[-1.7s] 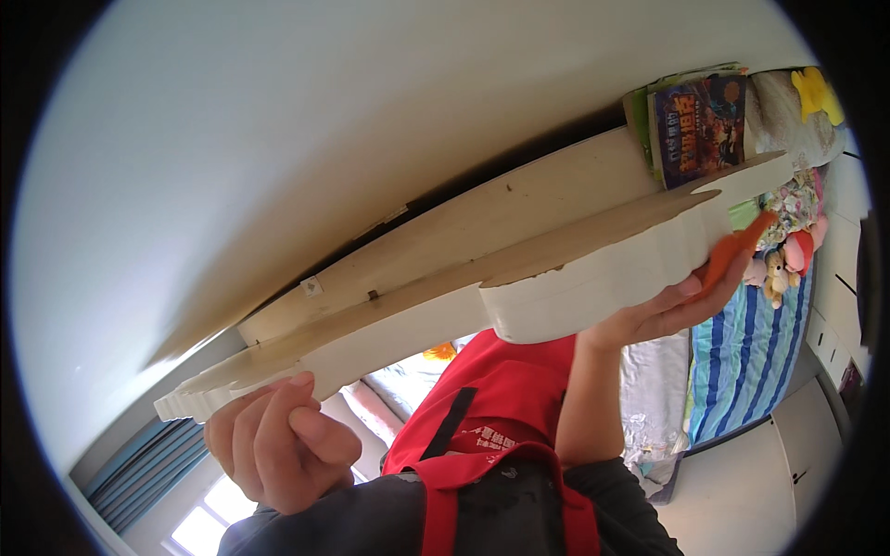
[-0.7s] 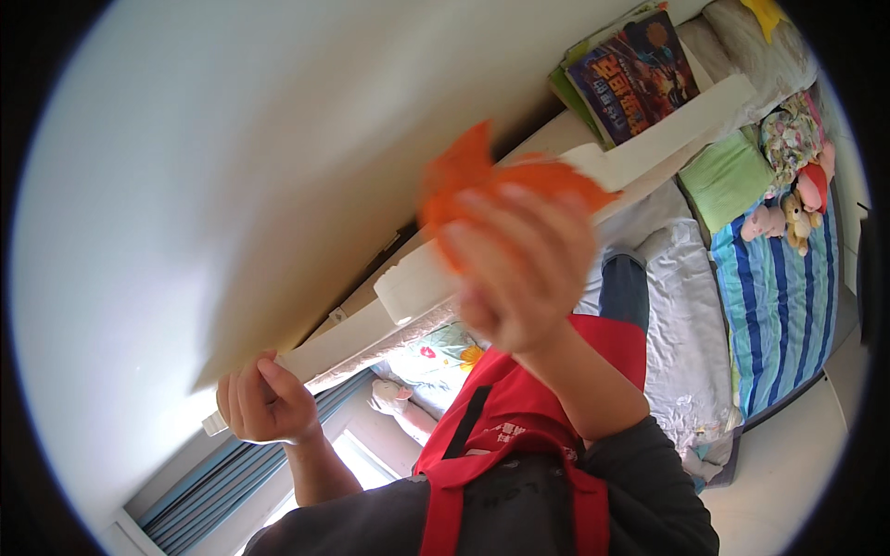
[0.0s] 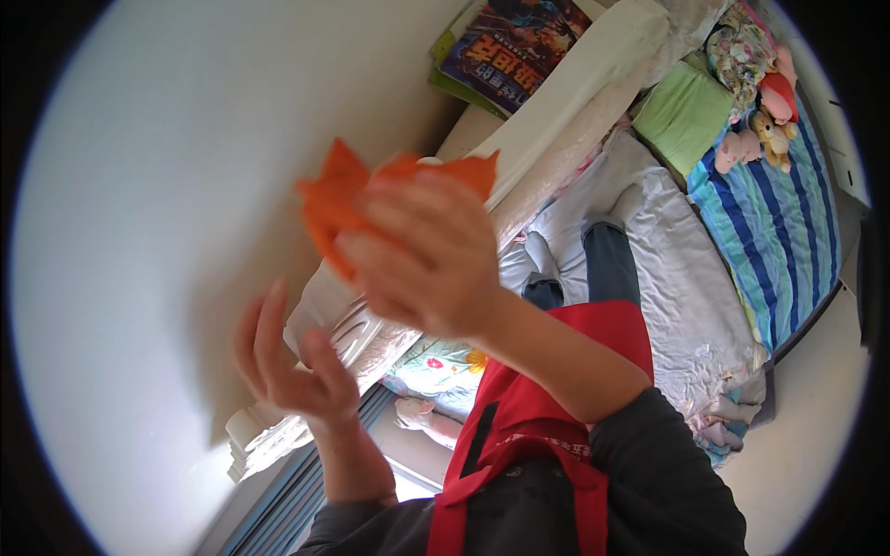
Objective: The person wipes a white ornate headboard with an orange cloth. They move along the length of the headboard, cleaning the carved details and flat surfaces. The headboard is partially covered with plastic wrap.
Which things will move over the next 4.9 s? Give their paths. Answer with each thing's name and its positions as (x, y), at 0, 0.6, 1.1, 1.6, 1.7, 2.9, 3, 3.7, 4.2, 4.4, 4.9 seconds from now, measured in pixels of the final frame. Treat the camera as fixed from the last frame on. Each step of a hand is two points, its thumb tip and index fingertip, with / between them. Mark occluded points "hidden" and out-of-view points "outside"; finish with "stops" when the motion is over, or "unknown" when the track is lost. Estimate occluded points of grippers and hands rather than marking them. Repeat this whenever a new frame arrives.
orange cloth: (382, 202) (458, 182) (464, 172) (527, 118) (474, 156) (443, 157) (445, 148) (486, 175) (484, 176) (446, 174) (593, 48)
left hand: (299, 321)/(273, 289) (393, 285)/(324, 243) (400, 280)/(316, 252) (403, 278)/(314, 256) (406, 272)/(316, 251) (406, 279)/(319, 251) (406, 278)/(318, 248) (406, 280)/(316, 256) (407, 281)/(317, 257) (404, 277)/(314, 256) (396, 278)/(313, 259)
right hand: (358, 268)/(353, 239) (459, 196)/(454, 175) (481, 196)/(469, 175) (525, 153)/(535, 117) (481, 184)/(475, 155) (453, 184)/(436, 159) (451, 167)/(435, 144) (479, 222)/(462, 189) (475, 221)/(469, 190) (442, 230)/(419, 196) (567, 77)/(568, 61)

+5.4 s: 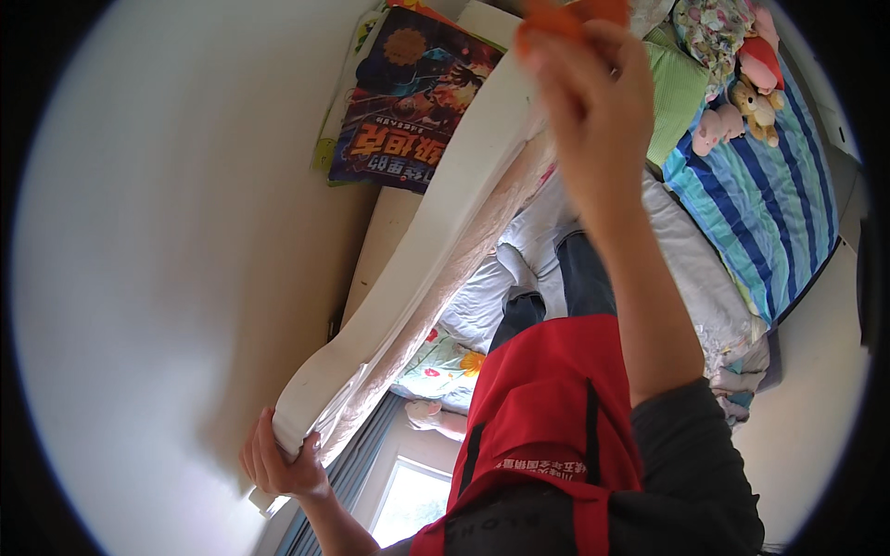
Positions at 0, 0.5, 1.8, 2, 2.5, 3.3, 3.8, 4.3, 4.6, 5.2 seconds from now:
orange cloth: (567, 22) (564, 50) (612, 6) outside (606, 10) (612, 12) (614, 14) (597, 7) (641, 34) (593, 37)
left hand: (318, 425)/(260, 410) (313, 422)/(258, 410) (550, 100)/(501, 59) (551, 96)/(504, 55) (552, 99)/(515, 65) (559, 102)/(513, 79) (558, 104)/(513, 76) (553, 100)/(511, 70) (557, 99)/(514, 72) (555, 107)/(507, 77)
right hand: (544, 70)/(540, 39) (524, 88)/(523, 71) (612, 30)/(599, 12) (608, 24)/(595, 6) (614, 35)/(601, 14) (613, 34)/(597, 11) (618, 37)/(607, 12) (610, 36)/(597, 8) (648, 38)/(627, 15) (599, 66)/(571, 27)

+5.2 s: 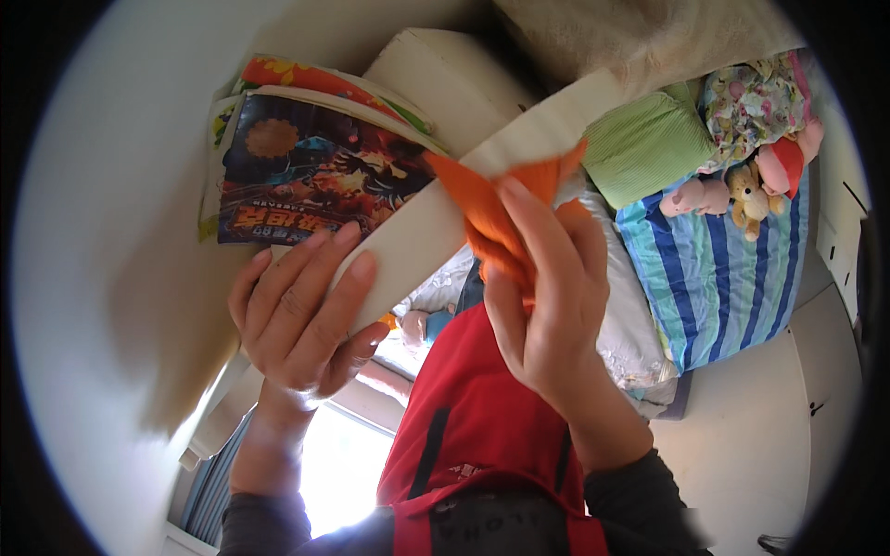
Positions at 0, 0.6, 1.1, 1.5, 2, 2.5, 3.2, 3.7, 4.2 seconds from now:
orange cloth: (503, 208) (531, 219) (485, 176) (525, 218) (596, 222) (612, 103) (606, 107) (599, 103) (611, 109)
left hand: (382, 330)/(352, 252) (389, 322)/(363, 255) (397, 323)/(375, 256) (395, 327)/(372, 256) (387, 330)/(361, 257) (367, 334)/(333, 258) (333, 337)/(275, 256) (328, 345)/(275, 269) (340, 341)/(293, 266)
right hand: (490, 253)/(467, 196) (516, 270)/(503, 212) (491, 239)/(462, 181) (508, 252)/(488, 198) (594, 244)/(615, 176) (628, 84)/(613, 81) (584, 108)/(619, 94) (613, 106)/(621, 83) (624, 82)/(608, 75)

